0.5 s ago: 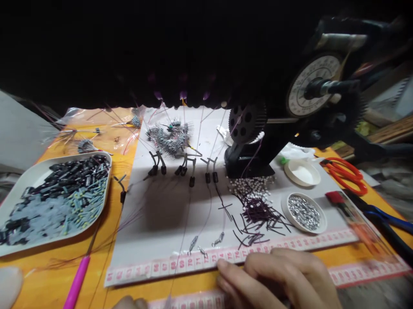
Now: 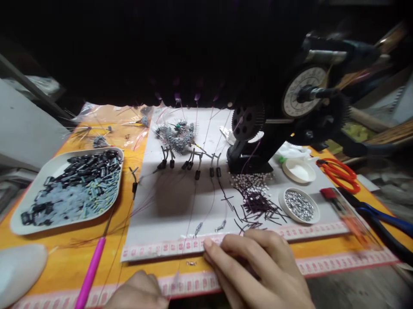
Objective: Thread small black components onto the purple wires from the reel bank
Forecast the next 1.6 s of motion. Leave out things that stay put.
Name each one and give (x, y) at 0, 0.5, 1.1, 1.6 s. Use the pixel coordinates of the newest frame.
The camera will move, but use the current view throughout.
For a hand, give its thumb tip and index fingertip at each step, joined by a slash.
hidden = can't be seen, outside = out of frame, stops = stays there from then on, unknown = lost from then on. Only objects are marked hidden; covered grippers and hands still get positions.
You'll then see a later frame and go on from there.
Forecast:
thin purple wire: hidden hidden (169, 308) outside
right hand: (222, 255)/(211, 245) (195, 277)/(187, 281) (215, 276)/(203, 293) outside

